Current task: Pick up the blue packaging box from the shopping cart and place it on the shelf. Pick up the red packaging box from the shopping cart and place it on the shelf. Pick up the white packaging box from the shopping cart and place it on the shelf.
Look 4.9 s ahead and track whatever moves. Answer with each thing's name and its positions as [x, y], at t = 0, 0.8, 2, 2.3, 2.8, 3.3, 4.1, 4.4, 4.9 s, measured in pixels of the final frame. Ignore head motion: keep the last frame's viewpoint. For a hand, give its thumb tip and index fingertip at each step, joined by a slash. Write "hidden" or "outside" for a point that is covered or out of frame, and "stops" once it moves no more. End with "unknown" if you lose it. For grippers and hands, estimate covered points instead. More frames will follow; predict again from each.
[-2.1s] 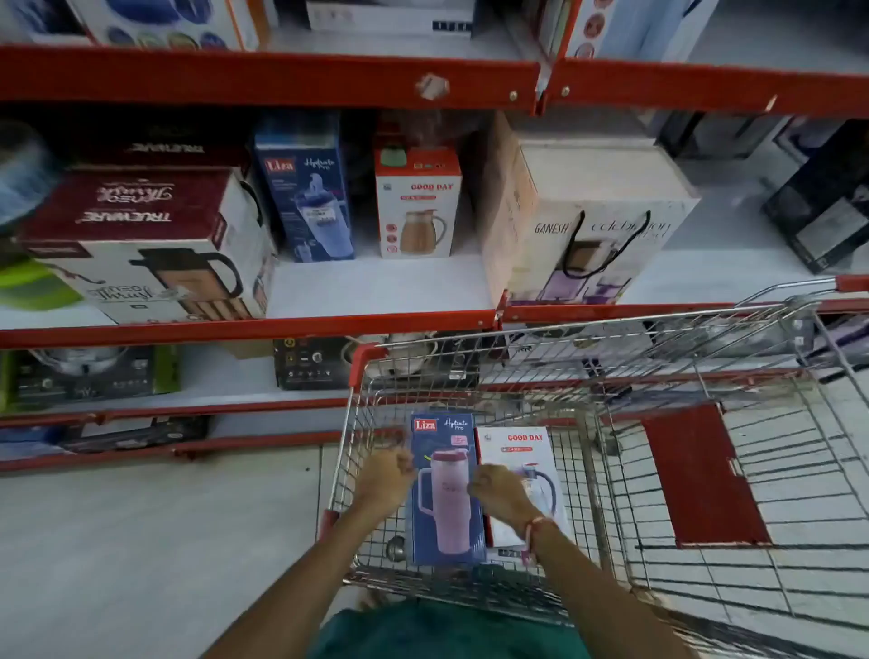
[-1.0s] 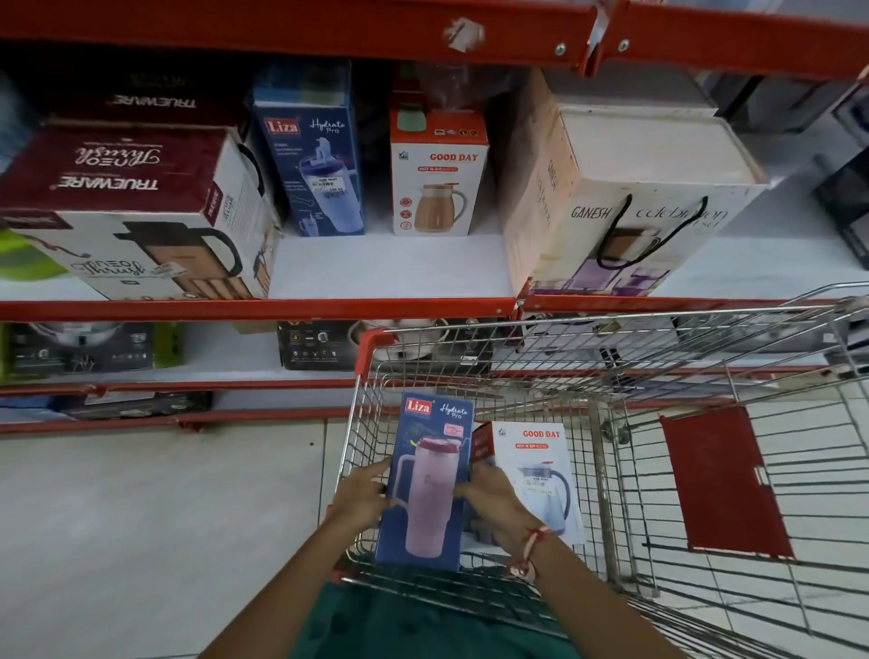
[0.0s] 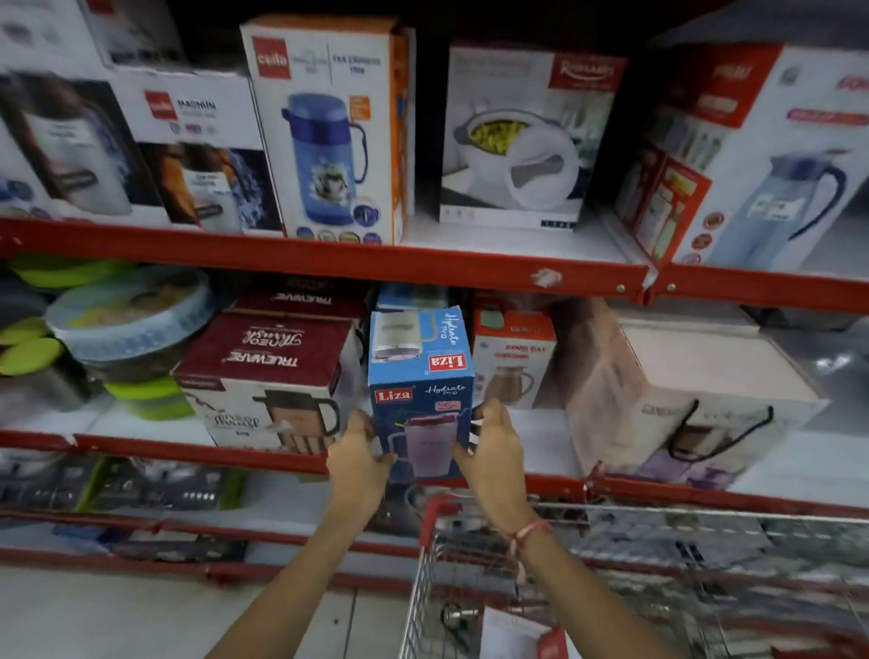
blue Liza tumbler box: [421, 398] [409, 379] [402, 378] stops
red and white Good Day jug box: hidden hidden outside [526, 618] [532, 515] [519, 396] stops
white Rishabh casserole box: [523, 639] [523, 639] [523, 639] [523, 639] [523, 639] [523, 639] [523, 639] outside outside
left hand: [393, 457]/[376, 427] [380, 426]/[366, 412] outside [497, 626]/[479, 596] [494, 564]/[478, 521] [490, 431]/[472, 406] [480, 504]/[478, 479] [485, 639]/[476, 614] outside
right hand: [448, 442]/[468, 411] [442, 425]/[449, 409] outside [567, 646]/[564, 608] [570, 570]/[589, 535] [542, 436]/[567, 415] [558, 521]/[564, 493] outside/[598, 657] outside

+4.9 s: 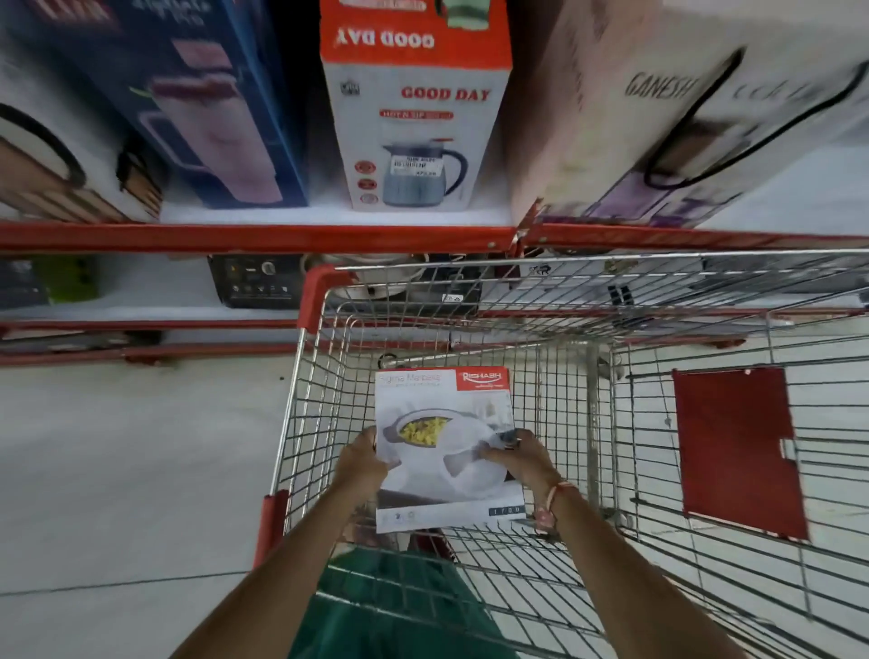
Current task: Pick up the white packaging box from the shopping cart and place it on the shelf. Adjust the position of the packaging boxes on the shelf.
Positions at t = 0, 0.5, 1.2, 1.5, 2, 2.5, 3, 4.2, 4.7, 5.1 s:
red and white Good Day jug box: [414, 102] [414, 102] [414, 102] [414, 102] [414, 102] [414, 102] [414, 102] [412, 97] [404, 111] [394, 105]
white Rishabh casserole box: [447, 448] [380, 599] hidden hidden hidden hidden hidden hidden hidden hidden
left hand: [402, 462]/[387, 432] [305, 470]/[286, 395] unknown
right hand: [471, 452]/[489, 448] [520, 443]/[528, 402] [631, 121]/outside unknown

